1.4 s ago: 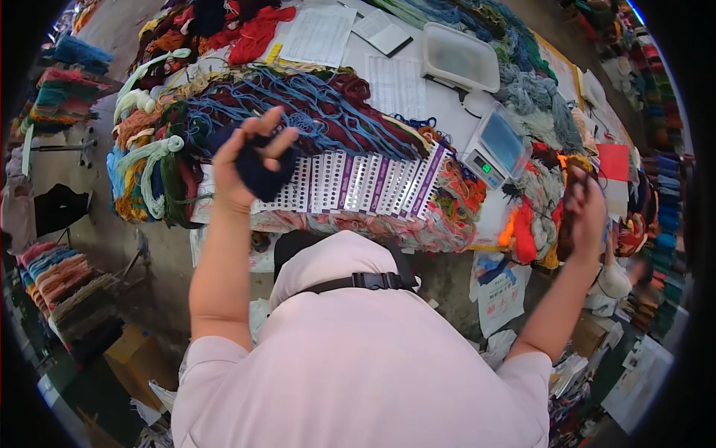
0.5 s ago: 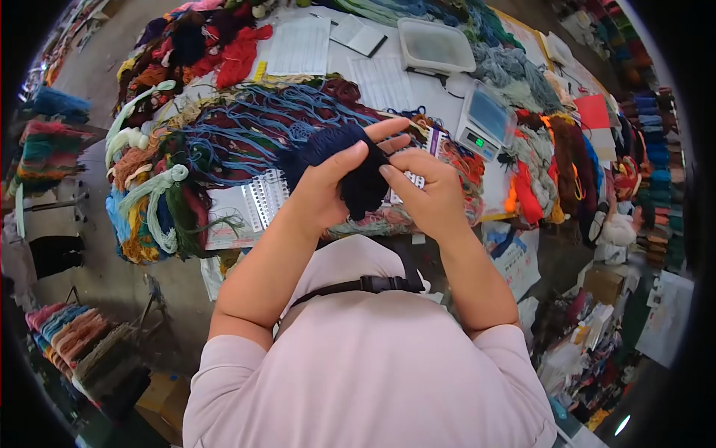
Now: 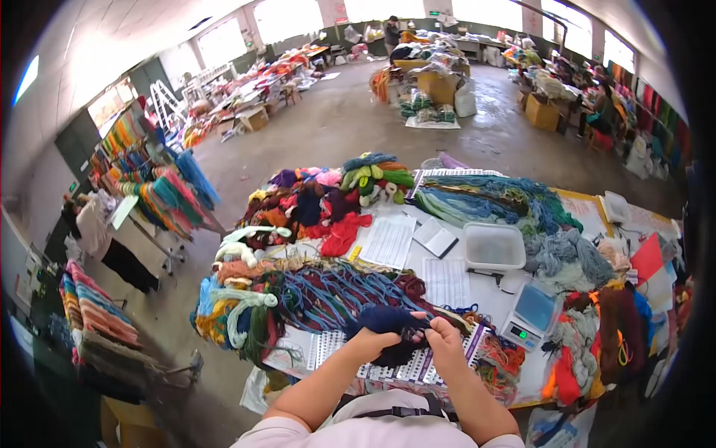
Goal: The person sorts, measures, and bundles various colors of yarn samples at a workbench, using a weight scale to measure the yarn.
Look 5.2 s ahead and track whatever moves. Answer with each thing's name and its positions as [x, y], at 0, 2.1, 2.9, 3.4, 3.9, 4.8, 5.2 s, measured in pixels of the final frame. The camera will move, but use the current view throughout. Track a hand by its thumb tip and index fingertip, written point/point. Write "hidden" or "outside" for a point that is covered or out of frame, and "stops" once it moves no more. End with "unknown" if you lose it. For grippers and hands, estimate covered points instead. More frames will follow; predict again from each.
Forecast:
large navy yarn hank: [387, 328] [335, 313] [437, 336] [451, 332] [448, 335] [439, 328] [425, 326]
small bunch of navy yarn strands: hidden [597, 369] [553, 295] [535, 308] [535, 308] [498, 301] hidden
left hand: [398, 342]/[420, 315] [280, 260]/[293, 256] [426, 329]/[429, 336] [434, 322]/[437, 326] [432, 326]/[435, 329] [435, 317]/[454, 306] [430, 316]/[450, 307]
right hand: [427, 332]/[421, 332] [642, 341]/[640, 340] [590, 271]/[590, 273] [534, 354]/[532, 354] [537, 338]/[541, 338] [481, 307]/[473, 309] [451, 335]/[454, 325]

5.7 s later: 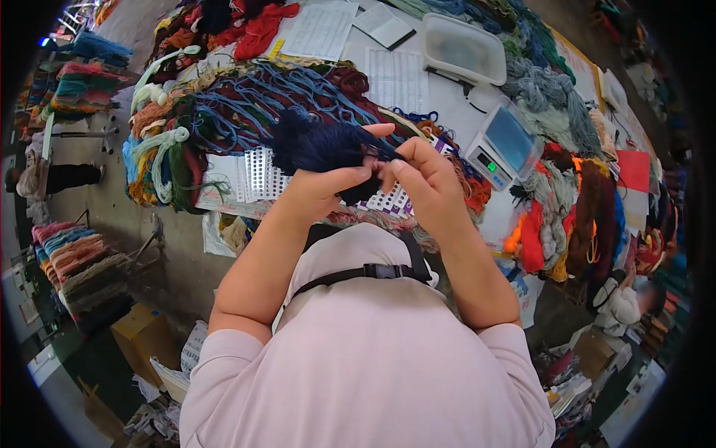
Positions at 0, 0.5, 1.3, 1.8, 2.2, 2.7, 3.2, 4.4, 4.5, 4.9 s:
large navy yarn hank: [330, 150] [331, 148] [280, 161] [218, 144] [294, 138] [337, 152] [388, 158] [371, 147] [366, 150] [323, 143]
small bunch of navy yarn strands: [384, 149] [384, 162] [523, 207] [562, 243] [618, 182] [514, 138] [511, 142] [524, 137] [482, 131] [386, 146]
left hand: [367, 171]/[383, 128] [370, 174]/[385, 117] [143, 127]/[146, 130] [143, 110]/[143, 112] [233, 96]/[236, 99] [295, 124]/[300, 126] [363, 127]/[370, 128] [388, 151]/[401, 149] [408, 155]/[418, 154] [383, 152]/[386, 117]
right hand: [389, 173]/[387, 163] [382, 181]/[386, 182] [594, 218]/[591, 209] [624, 241]/[622, 236] unknown

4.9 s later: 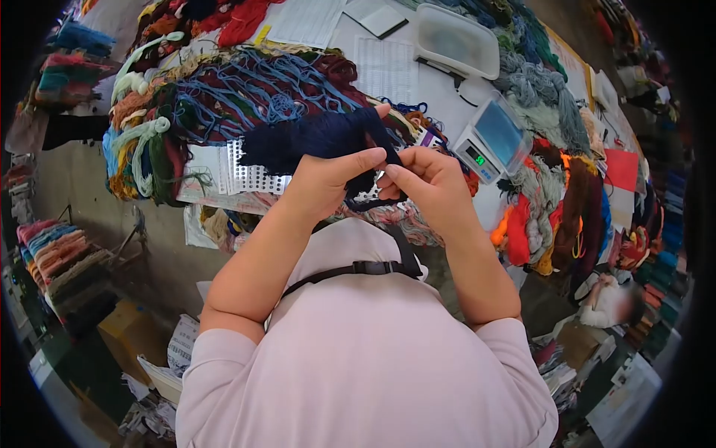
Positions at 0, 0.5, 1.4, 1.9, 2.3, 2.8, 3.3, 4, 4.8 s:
large navy yarn hank: [315, 138] [315, 145] [315, 150] [303, 163] [313, 159] [312, 149] [309, 141] [330, 171] [218, 135]
small bunch of navy yarn strands: [381, 141] [389, 147] [405, 147] [353, 133] [358, 136] hidden hidden hidden hidden
small bunch of navy yarn strands: hidden hidden hidden hidden hidden hidden [379, 144] [435, 132] [527, 226]
left hand: [382, 150]/[383, 111] [381, 166]/[385, 117] [352, 172]/[394, 150] [304, 129]/[322, 110] [305, 131]/[368, 100] [361, 172]/[380, 137] [332, 179]/[375, 137] [274, 188]/[297, 197] [96, 107]/[96, 106]
right hand: [391, 168]/[387, 168] [405, 173]/[399, 170] [444, 166]/[425, 169] [388, 116]/[377, 130] [380, 167]/[382, 138] [375, 173]/[379, 166] [374, 172]/[376, 158] [507, 146]/[494, 142] [602, 244]/[598, 241]

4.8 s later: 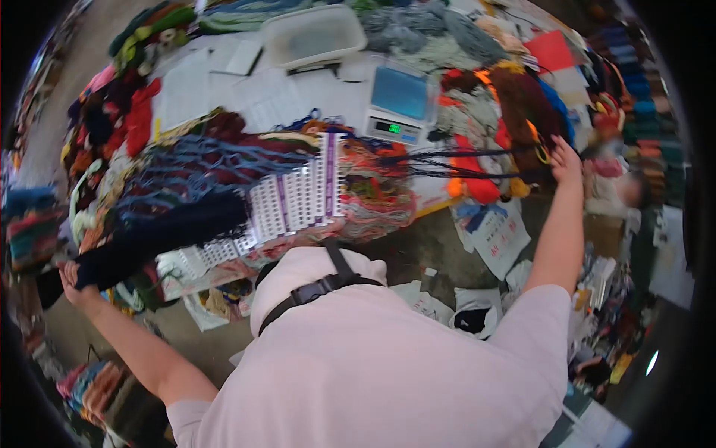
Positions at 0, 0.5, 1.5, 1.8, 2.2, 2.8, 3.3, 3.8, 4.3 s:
large navy yarn hank: [157, 239] [173, 222] [237, 202] [237, 204] [236, 206] [216, 208] [183, 232] stops
small bunch of navy yarn strands: [470, 164] [521, 65] [399, 94] [399, 94] [398, 94] [321, 141] [245, 192] stops
left hand: [62, 265]/[61, 264] [104, 224]/[108, 223] [180, 203]/[186, 204] [182, 209]/[188, 210] [183, 210]/[190, 212] [253, 186]/[265, 178] [231, 221]/[224, 180] [236, 225]/[221, 178] [239, 221]/[224, 183]
right hand: [560, 136]/[554, 136] [601, 30]/[592, 28] [428, 135]/[428, 136] [424, 133]/[427, 131] [422, 130]/[426, 129] [268, 186]/[270, 184] [250, 220]/[249, 221] [259, 218]/[253, 218] [260, 221]/[252, 217]

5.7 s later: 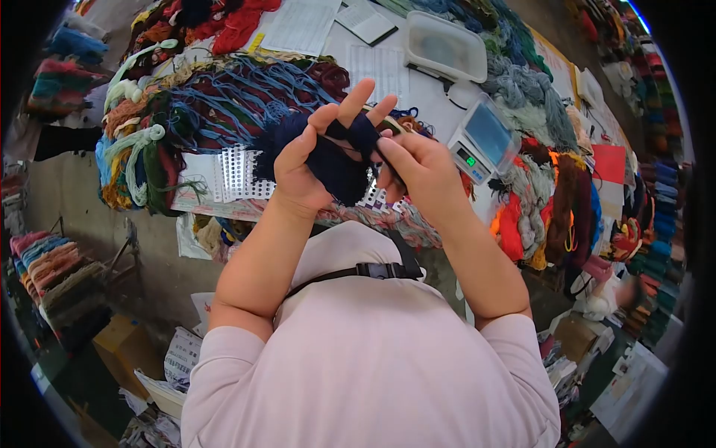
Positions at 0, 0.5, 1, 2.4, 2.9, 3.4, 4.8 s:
large navy yarn hank: [319, 155] [331, 153] [320, 165] [369, 151] [259, 153] [187, 132] [397, 156]
small bunch of navy yarn strands: [362, 134] [388, 142] [366, 131] hidden hidden hidden hidden
small bunch of navy yarn strands: hidden hidden hidden [427, 117] [503, 202] [560, 219] [489, 135]
left hand: [307, 131]/[333, 97] [323, 132]/[366, 108] [303, 113]/[346, 90] [371, 180]/[394, 182] [95, 118]/[94, 122] [113, 95]/[110, 102] [372, 126]/[377, 129]
right hand: [386, 142]/[379, 156] [394, 160]/[384, 162] [398, 149]/[395, 161] [477, 116]/[473, 129] [572, 211]/[570, 212] [618, 212]/[617, 214] [495, 182]/[491, 181]

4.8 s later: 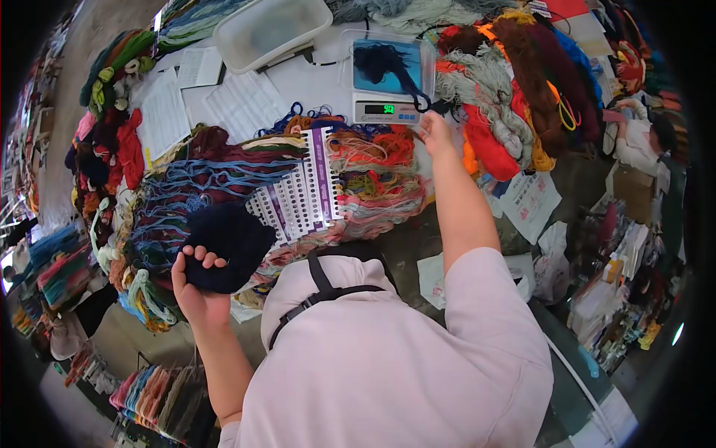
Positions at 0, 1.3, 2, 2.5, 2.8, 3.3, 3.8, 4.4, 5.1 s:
large navy yarn hank: [226, 246] [167, 308] [160, 320] [163, 323] [161, 322] [159, 322] [176, 305] [154, 355] [149, 353]
small bunch of navy yarn strands: [387, 67] [218, 255] [217, 269] [217, 261] [220, 269] [211, 281] [472, 112] [167, 294] hidden
left hand: [181, 256]/[187, 252] [165, 299]/[177, 263] [170, 315]/[163, 287] [152, 314]/[162, 283] [150, 319]/[159, 281] [174, 326]/[179, 303] [146, 304]/[141, 299] [143, 351]/[139, 356] [152, 357]/[144, 327]
right hand: [428, 112]/[426, 113] [199, 296]/[199, 289] [193, 313]/[198, 311] [197, 316]/[188, 295] [195, 314]/[198, 305] [194, 327]/[197, 324] unknown

